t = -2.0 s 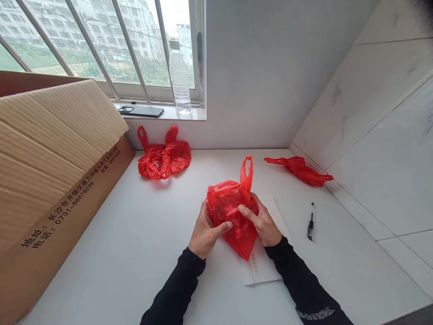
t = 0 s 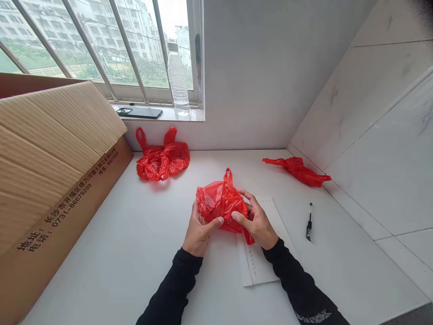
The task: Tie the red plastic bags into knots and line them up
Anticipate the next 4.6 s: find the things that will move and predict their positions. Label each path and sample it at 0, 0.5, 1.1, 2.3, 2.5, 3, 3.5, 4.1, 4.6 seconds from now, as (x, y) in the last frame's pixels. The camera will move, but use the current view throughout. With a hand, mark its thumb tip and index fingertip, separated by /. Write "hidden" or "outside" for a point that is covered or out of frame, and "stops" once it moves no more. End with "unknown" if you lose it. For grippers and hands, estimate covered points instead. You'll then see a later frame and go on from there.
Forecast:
red plastic bag: (222, 206) (223, 208) (233, 210) (225, 223) (221, 223) (211, 229) (215, 232) (212, 230) (221, 225)
left hand: (224, 216)/(209, 193) (216, 207)/(208, 192) (215, 208)/(213, 193) (215, 211)/(219, 208) (212, 209)/(210, 202) (207, 209)/(200, 201) (211, 213)/(209, 201) (204, 207)/(199, 200) (208, 207)/(205, 197)
right hand: (235, 212)/(238, 191) (236, 212)/(238, 192) (247, 202)/(246, 191) (243, 202)/(237, 195) (243, 205)/(242, 193) (236, 212)/(235, 214) (226, 217)/(223, 214) (231, 216)/(232, 216) (236, 209)/(233, 208)

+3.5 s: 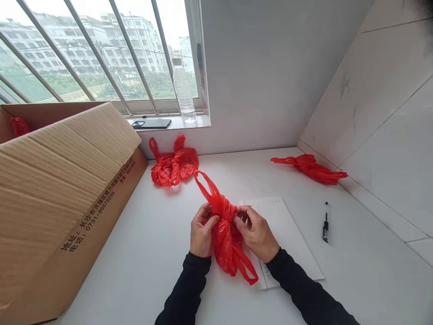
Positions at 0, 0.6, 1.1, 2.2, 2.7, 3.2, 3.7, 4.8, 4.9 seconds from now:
red plastic bag: (226, 233) (223, 231) (232, 226) (234, 235) (230, 231) (219, 222) (205, 230) (208, 161) (205, 157)
left hand: (221, 215)/(219, 203) (215, 209)/(209, 202) (217, 209)/(215, 200) (228, 217)/(229, 205) (225, 214)/(223, 201) (202, 203)/(197, 194) (187, 201)/(191, 200) (215, 176)/(211, 166) (213, 173)/(210, 164)
right hand: (236, 218)/(233, 215) (241, 217)/(241, 217) (245, 211)/(243, 210) (242, 212)/(240, 212) (239, 219)/(237, 208) (233, 231)/(238, 229) (225, 241)/(228, 249) (243, 208)/(243, 220) (244, 212)/(243, 222)

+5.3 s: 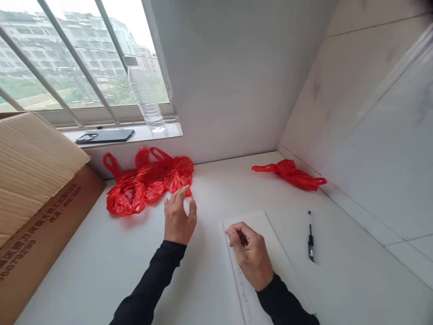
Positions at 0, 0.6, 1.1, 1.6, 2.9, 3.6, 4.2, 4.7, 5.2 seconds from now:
red plastic bag: (293, 174) (290, 174) (209, 246) (212, 250) (208, 250) (207, 262) (206, 256) (200, 254) (197, 249)
left hand: (195, 202)/(193, 188) (167, 255)/(165, 241) (189, 261)/(195, 243) (195, 260)/(196, 243) (191, 258)/(206, 239) (195, 259)/(203, 251) (206, 267)/(206, 248) (199, 261)/(203, 247) (203, 268)/(200, 243)
right hand: (232, 233)/(230, 244) (292, 181)/(290, 174) (217, 243)/(212, 241) (226, 248)/(220, 245) (228, 244)/(224, 236) (228, 248)/(216, 236) (227, 246)/(219, 242) (215, 274)/(213, 260) (217, 259)/(221, 240)

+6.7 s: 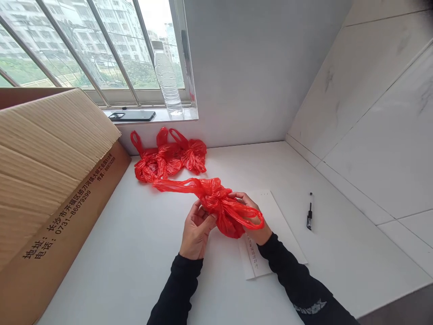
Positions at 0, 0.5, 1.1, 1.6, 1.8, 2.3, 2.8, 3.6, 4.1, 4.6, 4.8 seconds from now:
red plastic bag: (222, 208) (223, 205) (221, 202) (221, 206) (222, 206) (224, 204) (224, 204) (222, 222) (227, 227) stops
left hand: (217, 213)/(210, 196) (205, 208)/(207, 196) (222, 216)/(214, 199) (225, 217)/(218, 202) (223, 215)/(219, 205) (218, 211)/(218, 202) (217, 215)/(218, 202) (213, 211)/(213, 206) (216, 217)/(216, 203) (215, 211)/(216, 210) (214, 211)/(213, 212)
right hand: (228, 210)/(229, 197) (236, 201)/(232, 200) (236, 199)/(229, 196) (236, 197)/(232, 198) (238, 197)/(235, 198) (240, 196)/(234, 193) (242, 196)/(237, 194) (233, 203)/(232, 203) (232, 207)/(222, 200) unknown

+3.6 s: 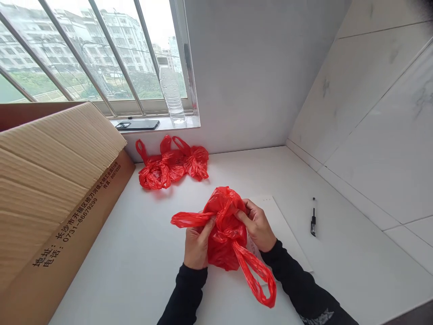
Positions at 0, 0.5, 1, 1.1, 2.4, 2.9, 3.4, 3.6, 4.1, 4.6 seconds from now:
red plastic bag: (225, 228) (231, 233) (235, 233) (234, 233) (220, 236) (226, 237) (226, 244) (230, 235) (231, 234) (226, 229)
right hand: (235, 209)/(234, 209) (235, 213)/(225, 206) unknown

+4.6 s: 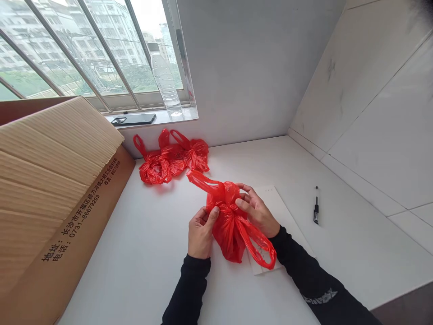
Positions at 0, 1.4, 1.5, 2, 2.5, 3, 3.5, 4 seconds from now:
red plastic bag: (227, 220) (216, 228) (219, 231) (225, 224) (228, 213) stops
left hand: (218, 209)/(220, 205) (194, 204)/(196, 199) (201, 205)/(201, 197) (222, 211)/(223, 205) (225, 215)/(222, 204) (222, 212)/(226, 207) (221, 212)/(226, 209) (221, 214)/(221, 205)
right hand: (239, 200)/(236, 188) (232, 210)/(229, 209) (231, 207)/(229, 202) (237, 200)/(234, 192) (240, 197)/(238, 187) (241, 196)/(238, 193) (239, 198)/(234, 192) (241, 197)/(233, 194)

